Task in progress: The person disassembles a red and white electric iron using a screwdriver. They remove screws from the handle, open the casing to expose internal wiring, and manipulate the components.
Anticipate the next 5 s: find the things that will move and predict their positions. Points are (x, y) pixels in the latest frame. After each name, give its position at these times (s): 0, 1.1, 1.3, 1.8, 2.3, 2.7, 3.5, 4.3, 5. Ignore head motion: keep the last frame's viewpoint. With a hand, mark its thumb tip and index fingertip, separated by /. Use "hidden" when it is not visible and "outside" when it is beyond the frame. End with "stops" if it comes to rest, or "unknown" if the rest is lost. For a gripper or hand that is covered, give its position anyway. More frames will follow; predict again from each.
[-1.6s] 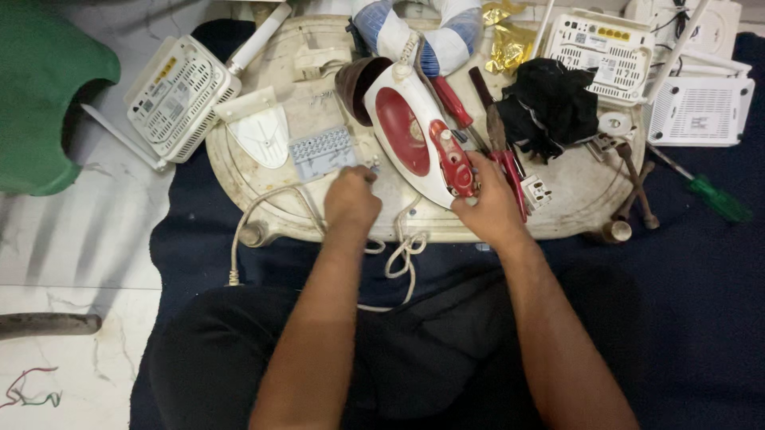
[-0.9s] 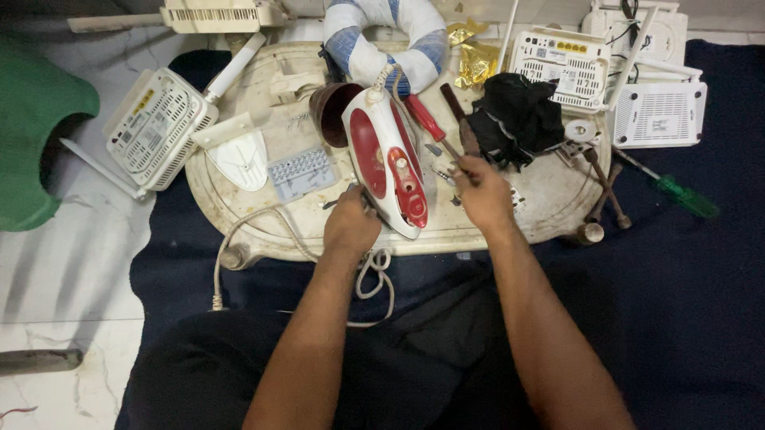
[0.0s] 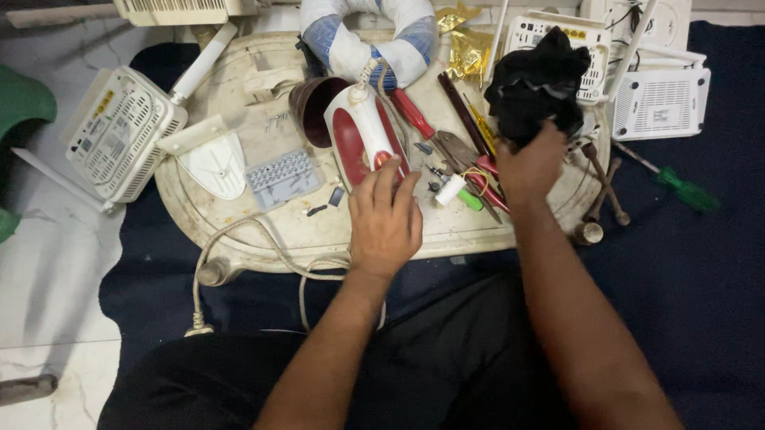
red and white electric iron: (366, 141) (377, 148) (381, 149) (383, 157) (378, 152) (380, 155) (377, 153) (372, 154) (371, 157)
black cloth bundle: (537, 90) (562, 85) stops
left hand: (413, 204)/(416, 172) (406, 197)/(412, 171) (404, 200)/(412, 171) (410, 216)/(375, 151) (414, 212)/(371, 146) (415, 226)/(373, 151) (413, 224)/(386, 158) (426, 215)/(395, 153) (423, 213)/(395, 153)
right hand: (500, 137)/(548, 115) (517, 129)/(531, 133) (501, 145)/(504, 140) (431, 231)/(433, 212) (435, 227)/(434, 209) (443, 207)/(434, 205) (460, 188)/(453, 180) (450, 208)/(448, 204) (429, 227)/(432, 217)

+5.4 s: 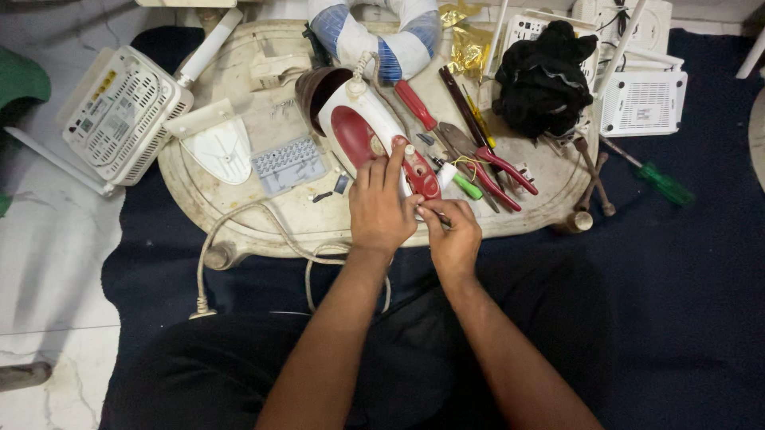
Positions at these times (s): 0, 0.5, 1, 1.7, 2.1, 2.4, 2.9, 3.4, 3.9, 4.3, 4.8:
left hand: (420, 197)/(397, 139) (420, 198)/(397, 138) (417, 197)/(396, 138) (414, 200)/(394, 139) (425, 201)/(432, 185) (426, 192)/(444, 173) (417, 191)/(391, 111) (428, 212)/(369, 137) (416, 203)/(369, 138) (420, 209)/(369, 137) (421, 208)/(367, 137)
right hand: (421, 208)/(427, 203) (429, 204)/(438, 206) (432, 207)/(436, 206) (428, 208)/(440, 198) (427, 212)/(435, 197) (423, 213)/(429, 203) (436, 203)/(433, 183) (441, 191)/(433, 187) (437, 195)/(427, 196) (444, 189)/(433, 193) (451, 181)/(433, 190)

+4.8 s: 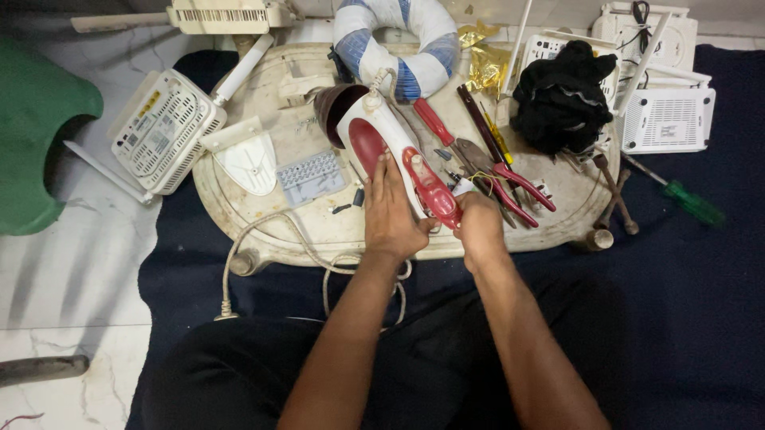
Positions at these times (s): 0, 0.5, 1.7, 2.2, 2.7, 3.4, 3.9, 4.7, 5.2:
red and white electric iron: (391, 158) (388, 157) (391, 151) (388, 154) (389, 158) (386, 155) (388, 158) (393, 166) (404, 171)
left hand: (435, 225)/(385, 156) (432, 226)/(384, 155) (393, 172)/(379, 147) (396, 152)/(404, 157) (381, 149)/(400, 155) (380, 130)/(397, 135) (387, 131)/(400, 146) (394, 124)/(397, 141) (408, 133)/(422, 150)
right hand: (466, 200)/(448, 208) (468, 199)/(461, 193) (397, 173)/(416, 151) (406, 184)/(422, 158) (409, 187)/(419, 158) (410, 186)/(418, 153) (412, 174)/(417, 157) (412, 175)/(425, 173) (413, 179)/(439, 176)

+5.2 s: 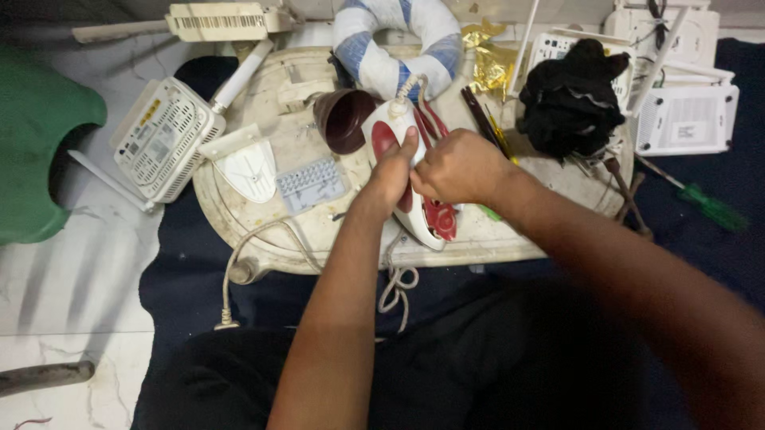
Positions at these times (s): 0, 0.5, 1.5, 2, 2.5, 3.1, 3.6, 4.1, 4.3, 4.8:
red and white electric iron: (406, 170) (403, 163) (403, 165) (398, 165) (395, 164) (377, 160) stops
left hand: (409, 130)/(426, 147) (446, 207)/(399, 151) (445, 207)/(388, 152) (462, 193)/(402, 153) (455, 191)/(392, 156) (429, 186)/(384, 153) (430, 189)/(384, 155) (435, 187)/(387, 155) (435, 186)/(375, 152) (434, 188)/(381, 156)
right hand: (415, 178)/(442, 175) (447, 218)/(449, 171) (463, 213)/(456, 169) (467, 212)/(463, 169) (480, 203)/(483, 198) (475, 183)/(466, 167) (452, 198)/(454, 200) (443, 225)/(444, 217) (433, 218)/(440, 216) (428, 214)/(435, 215)

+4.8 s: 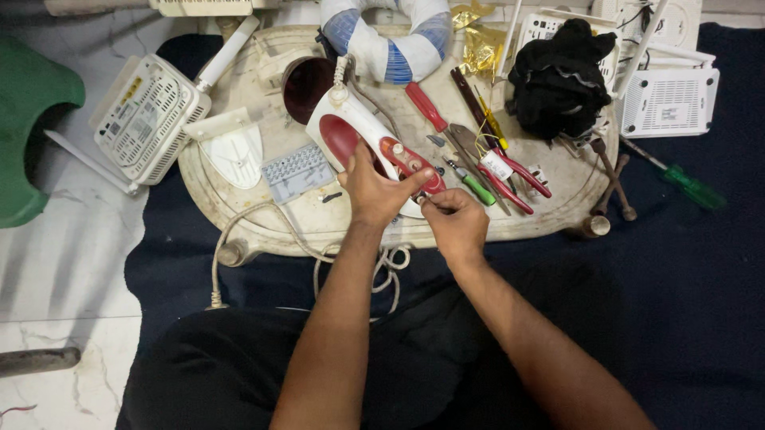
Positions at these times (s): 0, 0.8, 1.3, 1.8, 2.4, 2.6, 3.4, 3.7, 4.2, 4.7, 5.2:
small light green screwdriver: (475, 186) (467, 178) (499, 168) (481, 177) (458, 184) (457, 179) (444, 179) (444, 179) (442, 179) (443, 179) (437, 184)
right hand: (425, 202)/(431, 202) (469, 196)/(479, 175) (490, 168)/(501, 155) (481, 167)/(489, 164) (446, 180)/(458, 176) (442, 176)/(452, 170) (442, 182)/(440, 165) (441, 183)/(437, 166) (439, 182)/(438, 165) (437, 181)/(438, 160) (440, 179)/(437, 158)

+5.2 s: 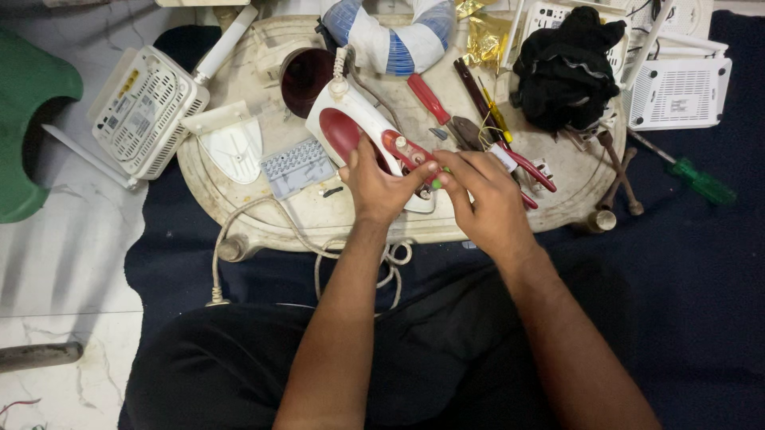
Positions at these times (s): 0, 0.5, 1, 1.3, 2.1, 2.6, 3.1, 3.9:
small light green screwdriver: (439, 182) (441, 180) (440, 180) (441, 180) (454, 170) (451, 171) (447, 176) (439, 177)
right hand: (442, 176)/(438, 154) (446, 173)/(443, 151) (445, 173)/(442, 153) (443, 173)/(440, 153) (453, 176)/(455, 140) (451, 176)/(453, 142) (437, 183)/(437, 160) (427, 177)/(428, 159)

